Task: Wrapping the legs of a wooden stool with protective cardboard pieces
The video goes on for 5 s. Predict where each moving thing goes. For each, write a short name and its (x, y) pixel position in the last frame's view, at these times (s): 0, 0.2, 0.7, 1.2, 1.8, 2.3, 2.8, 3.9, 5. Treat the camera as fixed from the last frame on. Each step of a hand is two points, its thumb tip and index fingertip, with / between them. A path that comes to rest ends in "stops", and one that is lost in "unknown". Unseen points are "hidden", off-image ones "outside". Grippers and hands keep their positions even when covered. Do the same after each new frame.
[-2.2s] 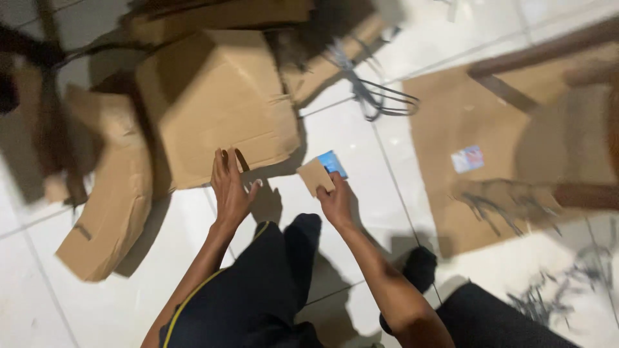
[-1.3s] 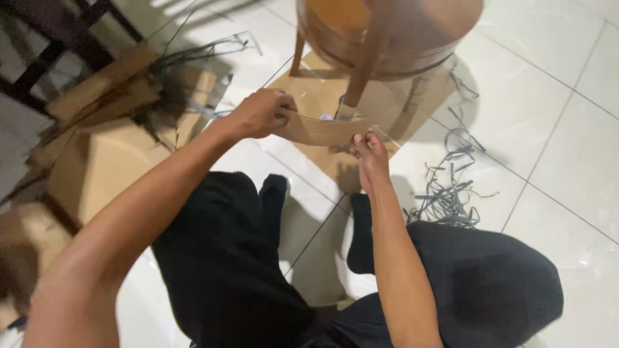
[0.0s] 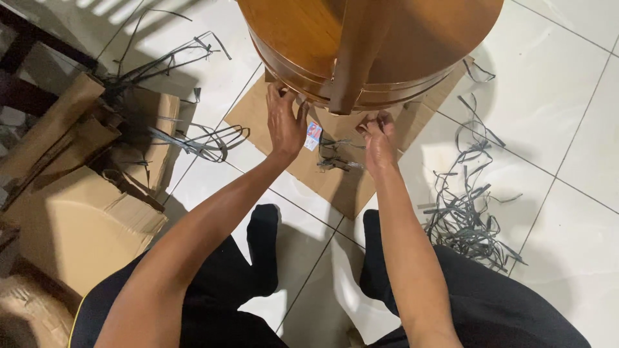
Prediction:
small cardboard strip with blue printed back: (339, 123) (338, 125) (248, 181) (195, 218) (206, 231) (228, 233) stops
large folded cardboard cover: (82, 227) (82, 227) (82, 227) (70, 236) (19, 256) (65, 242) (72, 232) (50, 282) (43, 322)
cardboard piece with a rolled edge: hidden hidden hidden (93, 210) (93, 210) (147, 216) (161, 238) (191, 296) (191, 296)
left hand: (308, 103)/(304, 99) (306, 104)/(307, 99) (229, 195)/(230, 166) (157, 240)/(146, 235) (92, 245)/(84, 226) (150, 228)/(136, 217) (147, 223)/(122, 206) (108, 293)/(106, 284) (118, 278)/(113, 271)
right hand: (368, 119)/(376, 110) (368, 120)/(376, 111) (274, 175)/(274, 177) (229, 212)/(226, 198) (238, 226)/(230, 210) (230, 226)/(221, 220) (228, 226)/(219, 220) (132, 194)/(107, 164) (202, 276)/(181, 255)

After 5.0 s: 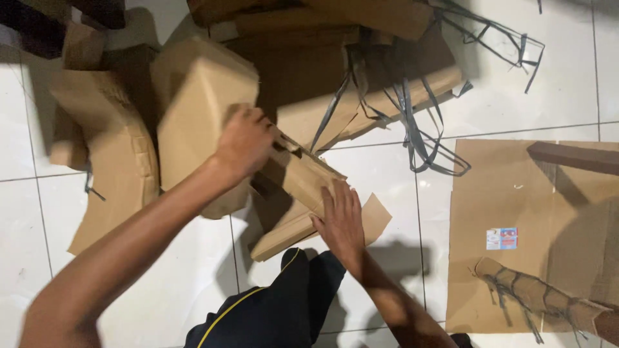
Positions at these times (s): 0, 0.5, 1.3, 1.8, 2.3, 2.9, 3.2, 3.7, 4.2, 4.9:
large folded cardboard cover: (201, 121) (239, 107) stops
folded cardboard sleeve: (305, 174) (313, 135) stops
creased cardboard wrap piece: hidden hidden (398, 31) (422, 25) (383, 123) (565, 326) (530, 318) (504, 295) outside outside
long looped grey twine: (421, 143) (421, 143) (434, 133) (458, 151) (453, 176) stops
left hand: (267, 145)/(268, 132) (344, 86)/(364, 65) (390, 72)/(381, 65) (420, 45)/(408, 52) (376, 107)/(377, 102) (525, 303)/(530, 281) (494, 321)/(508, 292) (482, 286)/(479, 260) (530, 314)/(528, 305) (594, 293)/(588, 286)
right hand: (313, 213)/(323, 186) (374, 156)/(391, 142) (414, 152)/(417, 143) (428, 223)/(429, 216) (397, 256)/(393, 258) (528, 322)/(543, 303) (495, 316)/(510, 293) (492, 307)/(500, 297) outside (615, 346)/(617, 347)

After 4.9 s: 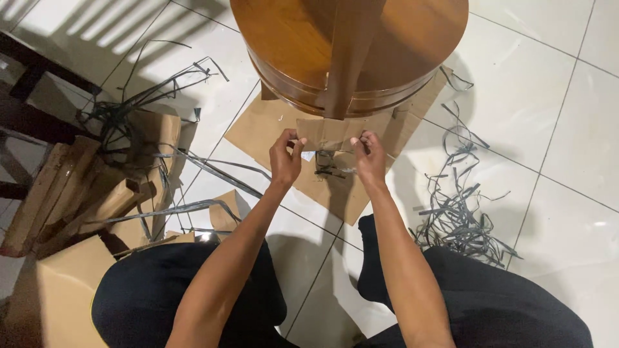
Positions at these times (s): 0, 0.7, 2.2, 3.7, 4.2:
left hand: (306, 137)/(301, 138) (302, 132)/(301, 130) (306, 126)/(305, 123) (343, 136)/(327, 114) (344, 136)/(327, 123)
right hand: (353, 140)/(357, 138) (352, 135)/(357, 132) (347, 135)/(347, 123) (341, 148)/(348, 137) (337, 143)/(345, 132)

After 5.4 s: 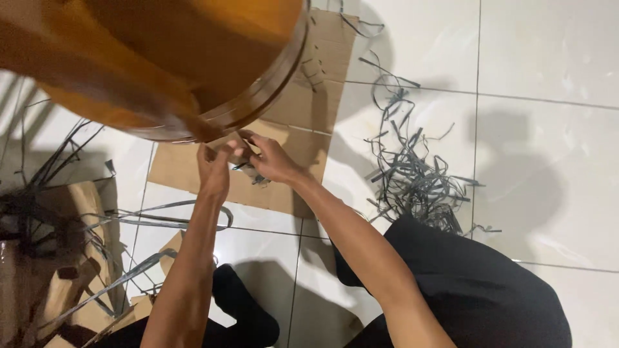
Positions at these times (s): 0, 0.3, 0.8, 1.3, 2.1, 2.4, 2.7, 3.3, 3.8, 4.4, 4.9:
creased cardboard wrap piece: (226, 144) (232, 148) (232, 149) (250, 136) (243, 138) (232, 140) (239, 139) stops
short black twine strand: hidden hidden (418, 129) (274, 129) (229, 150) (219, 159) (233, 164) (231, 174) (234, 169) (227, 169) (238, 164)
left hand: (233, 145)/(222, 137) (230, 148)/(220, 141) (234, 147)/(216, 141) (253, 136)/(240, 122) (223, 146)/(229, 142) (212, 152)/(211, 143) (224, 156)/(223, 153) (233, 176)/(232, 176) (239, 191)/(240, 190) (248, 183)/(246, 183) (234, 173)/(229, 162)
right hand: (250, 154)/(237, 131) (383, 126)/(386, 125) (407, 131)/(403, 132) (275, 128)/(275, 134) (240, 144)/(265, 155) (222, 146)/(256, 158) (237, 147)/(260, 153) (246, 164)/(247, 166) (239, 164)/(243, 161) (237, 173)/(223, 174) (236, 164)/(229, 165)

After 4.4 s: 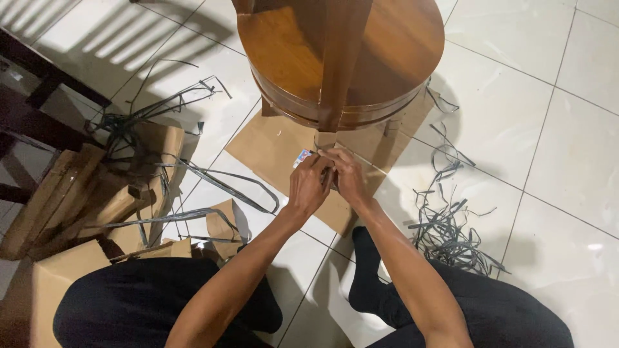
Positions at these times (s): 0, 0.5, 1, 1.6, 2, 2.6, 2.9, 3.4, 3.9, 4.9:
short black twine strand: (323, 152) (328, 153) (328, 153) (330, 146) stops
left hand: (333, 170)/(331, 169) (318, 160)/(317, 151) (323, 151)/(320, 163) (324, 146)/(326, 146) (309, 144)/(313, 143) (306, 140)/(308, 141) (310, 142)/(311, 142) (307, 142)/(309, 146) (306, 138)/(308, 141) (311, 145)/(313, 149)
right hand: (329, 158)/(319, 154) (328, 152)/(321, 151) (331, 155)/(329, 152) (339, 149)/(336, 146) (349, 140)/(347, 145) (351, 141)/(362, 150) (341, 142)/(339, 143) (347, 140)/(343, 143) (341, 145)/(340, 144) (339, 144)/(335, 143)

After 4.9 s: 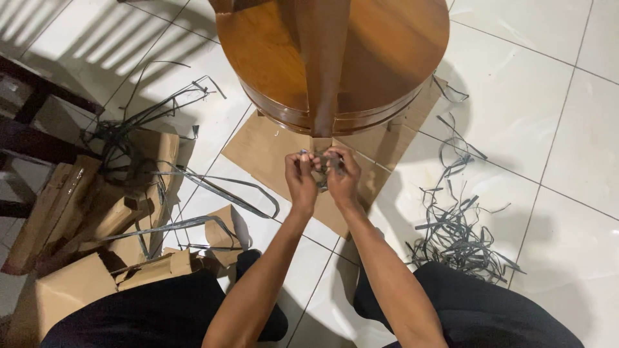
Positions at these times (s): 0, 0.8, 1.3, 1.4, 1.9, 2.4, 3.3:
left hand: (304, 154)/(306, 158) (315, 154)/(319, 156) (323, 157)/(321, 153) (324, 158)/(320, 155) (325, 153)/(323, 155) (309, 151)/(310, 152) (170, 193)/(168, 182)
right hand: (334, 152)/(328, 151) (328, 154)/(324, 152) (329, 155)/(330, 154) (329, 154)/(333, 155) (326, 154)/(331, 161) (330, 151)/(331, 154) (392, 119)/(408, 116)

